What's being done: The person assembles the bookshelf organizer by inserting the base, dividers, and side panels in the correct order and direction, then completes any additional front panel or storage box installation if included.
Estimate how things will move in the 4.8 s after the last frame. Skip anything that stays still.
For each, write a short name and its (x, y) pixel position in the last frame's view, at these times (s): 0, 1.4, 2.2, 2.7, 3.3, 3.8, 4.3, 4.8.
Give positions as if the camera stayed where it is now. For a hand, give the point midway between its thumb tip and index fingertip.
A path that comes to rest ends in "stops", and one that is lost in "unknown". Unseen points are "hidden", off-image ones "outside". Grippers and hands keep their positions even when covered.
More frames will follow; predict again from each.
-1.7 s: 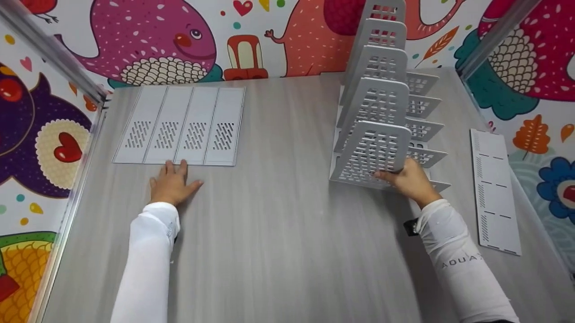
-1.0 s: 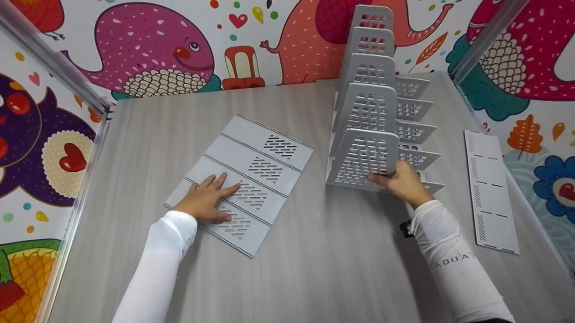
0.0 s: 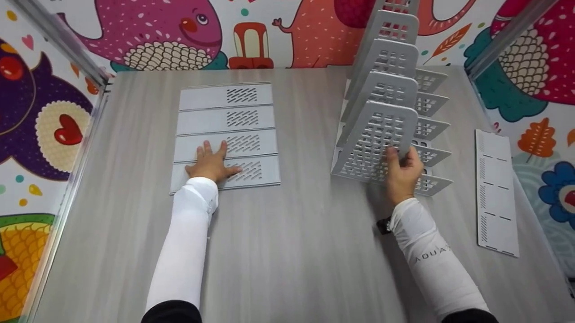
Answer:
gray perforated divider assembly: (390, 102) (394, 103) (399, 100) (398, 101) (394, 103) (379, 102) (372, 99) (375, 103)
left hand: (234, 158) (253, 178) stops
right hand: (392, 150) (418, 144) (406, 142) (397, 144) (377, 150) (352, 152) (332, 154) (338, 160)

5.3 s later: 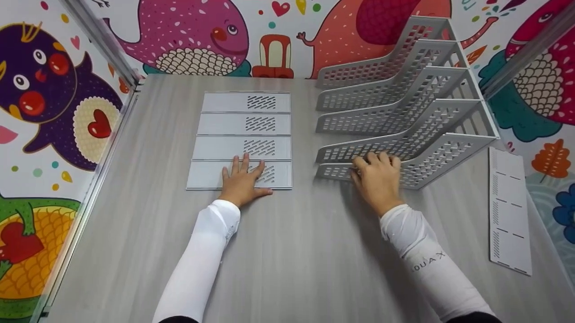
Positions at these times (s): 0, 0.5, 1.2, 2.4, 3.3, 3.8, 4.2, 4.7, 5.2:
gray perforated divider assembly: (407, 109) (398, 110) (392, 111) (378, 110) (375, 114) (369, 113) stops
right hand: (352, 170) (334, 179) (324, 180) (310, 180) stops

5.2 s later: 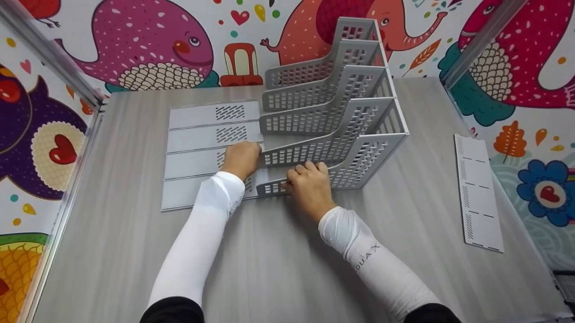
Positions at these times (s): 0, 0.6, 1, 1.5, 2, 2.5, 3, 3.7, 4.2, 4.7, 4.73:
left hand: (256, 161) (257, 122) (265, 125) (259, 129) (260, 132) (250, 106) (256, 104) (254, 106) (255, 107) (251, 81) (251, 81)

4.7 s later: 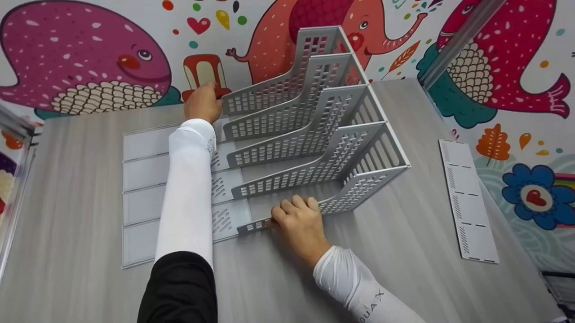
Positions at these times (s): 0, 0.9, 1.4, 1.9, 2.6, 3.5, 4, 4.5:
gray grooved base panel: (181, 184) (181, 184) (181, 184) (183, 183) (186, 182) (212, 171) (227, 167) (226, 167)
gray perforated divider assembly: (314, 138) (313, 139) (314, 136) (317, 135) (314, 136) (325, 136) (339, 134) (339, 141)
left hand: (219, 98) (220, 102) (205, 115) unknown

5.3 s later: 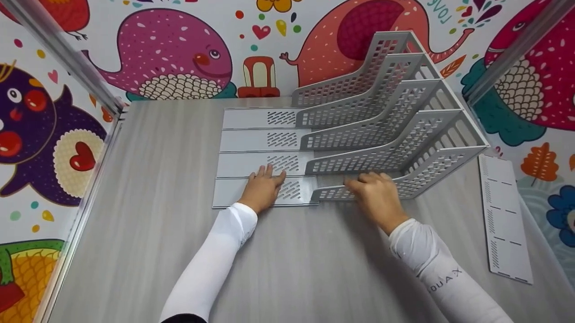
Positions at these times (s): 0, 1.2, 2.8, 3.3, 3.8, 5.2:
gray grooved base panel: (267, 153) (265, 154) (267, 155) (267, 155) (268, 154) (283, 154)
gray perforated divider assembly: (388, 128) (386, 128) (386, 131) (387, 128) (387, 128) (371, 129)
left hand: (283, 183) (285, 183) (221, 164) (221, 164) (227, 168) (243, 166)
right hand: (348, 188) (346, 193) (515, 141) (454, 104) (440, 116) (423, 123)

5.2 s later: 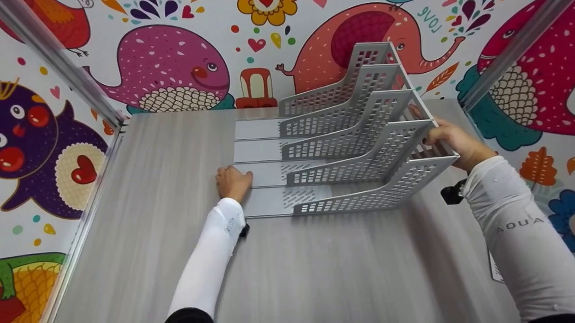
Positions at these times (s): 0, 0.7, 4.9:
left hand: (242, 176) (253, 176) (245, 185)

